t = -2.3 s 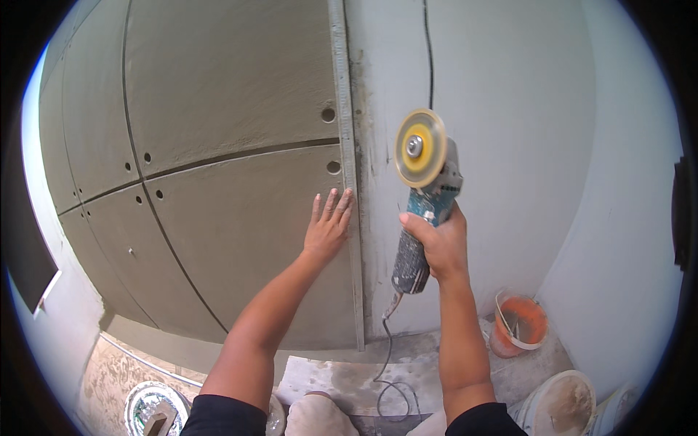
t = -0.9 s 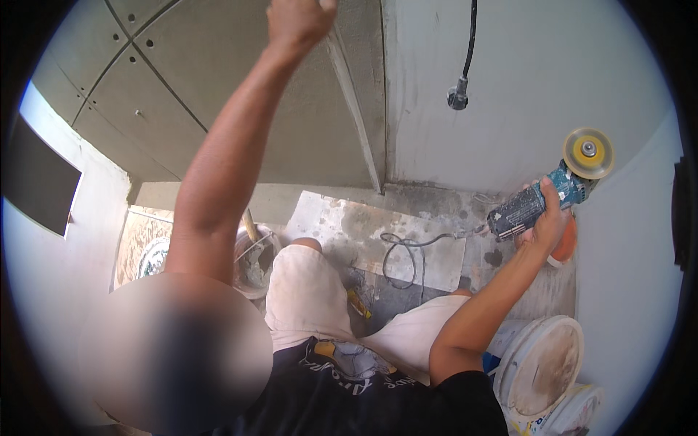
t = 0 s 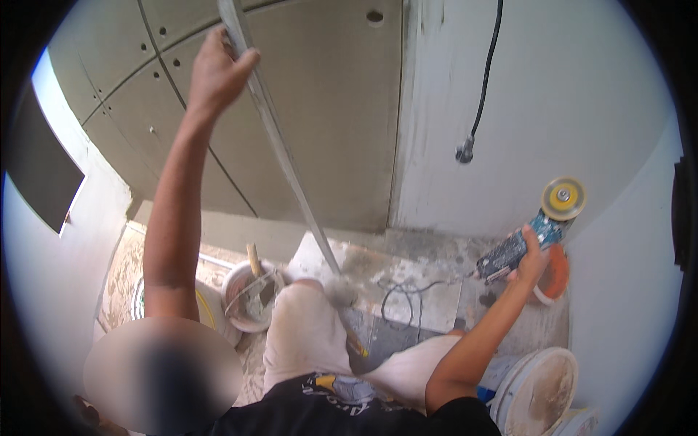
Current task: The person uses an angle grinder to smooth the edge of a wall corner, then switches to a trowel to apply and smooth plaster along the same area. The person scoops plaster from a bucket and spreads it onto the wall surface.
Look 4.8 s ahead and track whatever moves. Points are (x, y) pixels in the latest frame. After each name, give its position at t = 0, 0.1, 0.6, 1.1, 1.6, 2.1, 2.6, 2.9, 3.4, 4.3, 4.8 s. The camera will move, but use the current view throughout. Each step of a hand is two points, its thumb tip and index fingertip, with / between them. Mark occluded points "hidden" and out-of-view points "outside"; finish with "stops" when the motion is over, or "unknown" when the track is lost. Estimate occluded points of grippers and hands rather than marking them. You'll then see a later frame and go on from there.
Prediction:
teal angle grinder with yellow disc: (537, 233) (538, 233) (531, 235) (529, 233) (529, 236) (519, 227) (513, 192) (486, 231) (505, 267) (508, 268) (497, 258)
long metal straightedge: (265, 114) (268, 99) (246, 3) outside stops
left hand: (254, 51)/(233, 35) (262, 49)/(241, 31) (272, 49)/(236, 36) (420, 221)/(403, 199) (472, 274)/(462, 275) (475, 259)/(457, 264) (477, 251)/(470, 248) (459, 291)/(442, 269) (384, 322)/(375, 307) (439, 357)/(439, 345) (451, 392)/(443, 395)
right hand: (526, 228)/(531, 225) (524, 230)/(532, 225) (519, 227)/(532, 222) (515, 226)/(521, 222) (513, 226)/(518, 222) (509, 222)/(517, 217) (482, 196)/(482, 193) (453, 244)/(460, 242) (495, 278)/(504, 276) (508, 287)/(519, 287) (428, 290)/(428, 281)

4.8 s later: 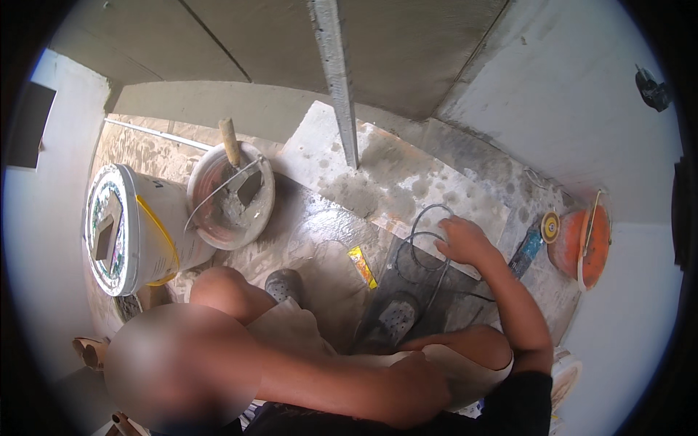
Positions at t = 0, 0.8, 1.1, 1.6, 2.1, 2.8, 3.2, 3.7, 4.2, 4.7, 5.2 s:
flat rectangular plastering trowel: (105, 235) (105, 235) (105, 235) (111, 207) (82, 234) (298, 158) (516, 109) (598, 150) (534, 175) (331, 223) (298, 246)
pale pink plaster bucket: (231, 196) (231, 196) (231, 196) (231, 196) (231, 196) (231, 196) (231, 196) (227, 192) (252, 210) (289, 227) (289, 227)
left hand: (418, 405)/(409, 404) (439, 380)/(445, 374) (415, 356)/(428, 347) (125, 214)/(116, 190) (78, 230)/(74, 218) (254, 160)/(273, 109) (185, 136)/(179, 135) (262, 227)/(245, 215) (247, 202)/(232, 202) (347, 358)/(346, 346) (358, 366)/(359, 351)
right hand: (438, 240)/(442, 226) (277, 201)/(279, 184) (243, 236)/(251, 222) (309, 205)/(320, 193) (496, 120)/(491, 111) (365, 211)/(312, 198) (536, 130)/(484, 67) (592, 110)/(578, 51) (580, 132)/(535, 80) (327, 213)/(322, 207) (284, 240)/(295, 247)

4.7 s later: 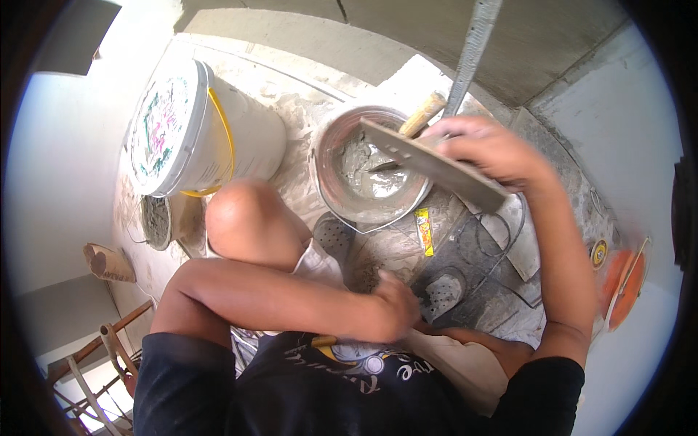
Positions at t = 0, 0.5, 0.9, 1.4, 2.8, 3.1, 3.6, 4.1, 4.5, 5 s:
flat rectangular plastering trowel: (434, 166) (371, 191) (391, 176) (552, 141) (607, 106) (609, 113) (612, 99) (602, 105) (604, 108) (588, 106)
left hand: (390, 321)/(391, 308) (396, 332)/(400, 317) (396, 327)/(402, 312) (402, 334)/(399, 321) (401, 308)/(403, 296) stops
right hand: (441, 151)/(430, 147) (360, 178)/(369, 190) (385, 160)/(381, 167) (554, 158)/(552, 132) (598, 116)/(598, 94) (600, 120)/(600, 98) (606, 113)/(604, 91) (596, 117)/(595, 94) (597, 127)/(601, 102) (574, 117)/(586, 97)

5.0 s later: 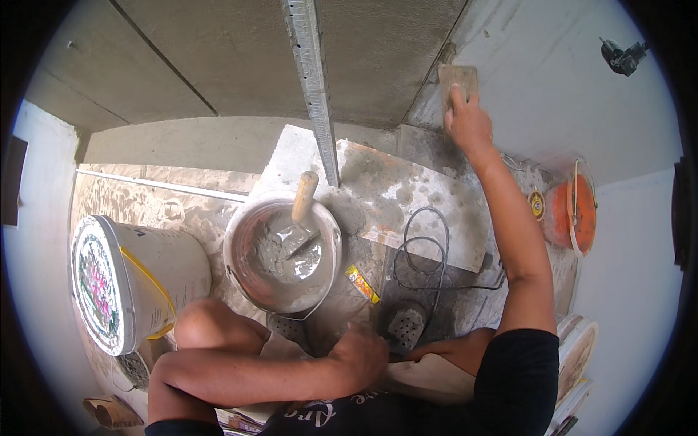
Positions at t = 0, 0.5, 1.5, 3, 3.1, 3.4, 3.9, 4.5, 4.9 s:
flat rectangular plastering trowel: (459, 94) (459, 96) (303, 277) (484, 106) (485, 103) (474, 85) (470, 84) (468, 82) (472, 76)
left hand: (371, 361)/(367, 349) (370, 359)/(367, 348) (360, 383)/(361, 364) (373, 373)/(368, 363) (373, 373)/(368, 363) (371, 368)/(368, 356) stops
right hand: (451, 108)/(455, 83) (451, 107)/(455, 83) (286, 261)/(289, 266) (475, 122)/(473, 98) (479, 116)/(478, 93) (467, 101)/(466, 75) (464, 100)/(463, 75) (464, 98)/(461, 72) (468, 96)/(464, 68)

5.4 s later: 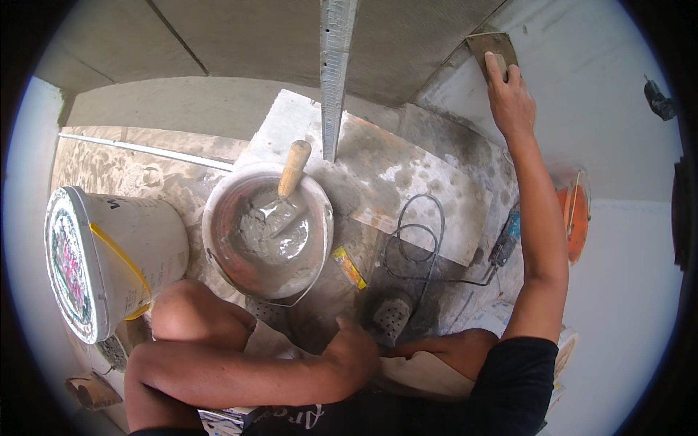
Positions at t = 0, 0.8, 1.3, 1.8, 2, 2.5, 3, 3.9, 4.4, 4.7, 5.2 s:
flat rectangular plastering trowel: (496, 65) (492, 82) (491, 93) (483, 90) (493, 67) (492, 66) (486, 78) (425, 212) (273, 257) (270, 257) (380, 223)
left hand: (358, 357)/(354, 343) (356, 355)/(352, 341) (357, 355)/(352, 341) (356, 354)/(351, 338) (357, 352)/(352, 339) (357, 352)/(351, 339) (355, 351)/(351, 337) (351, 369)/(353, 354) (345, 383)/(356, 358) (360, 375)/(362, 355) outside
right hand: (497, 84)/(489, 55) (490, 102)/(486, 73) (489, 110)/(485, 84) (478, 106)/(479, 82) (484, 83)/(488, 57) (484, 77)/(486, 54) (474, 90)/(479, 67) (429, 197)/(413, 187) (264, 239)/(281, 241) (260, 240)/(275, 244) (372, 204)/(358, 207)

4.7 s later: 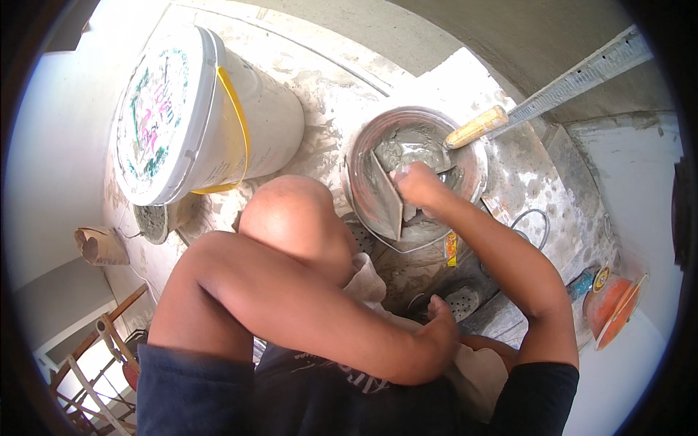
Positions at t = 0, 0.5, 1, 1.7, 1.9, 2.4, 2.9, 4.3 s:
flat rectangular plastering trowel: (388, 194) (531, 219) (557, 230) (587, 179) (583, 162) (584, 160) (588, 172) (586, 161)
left hand: (414, 348)/(425, 329) outside (531, 427)/(523, 414) (537, 393)/(531, 392) (542, 387)/(538, 388) (556, 373)/(554, 376) (600, 349)/(604, 349) (622, 368)/(636, 332)
right hand: (389, 173)/(398, 184) (539, 200)/(518, 195) (566, 207)/(555, 195) (586, 195)/(591, 184) (583, 177)/(586, 167) (582, 167)/(580, 147) (584, 176)/(584, 161) (581, 165)/(581, 155)

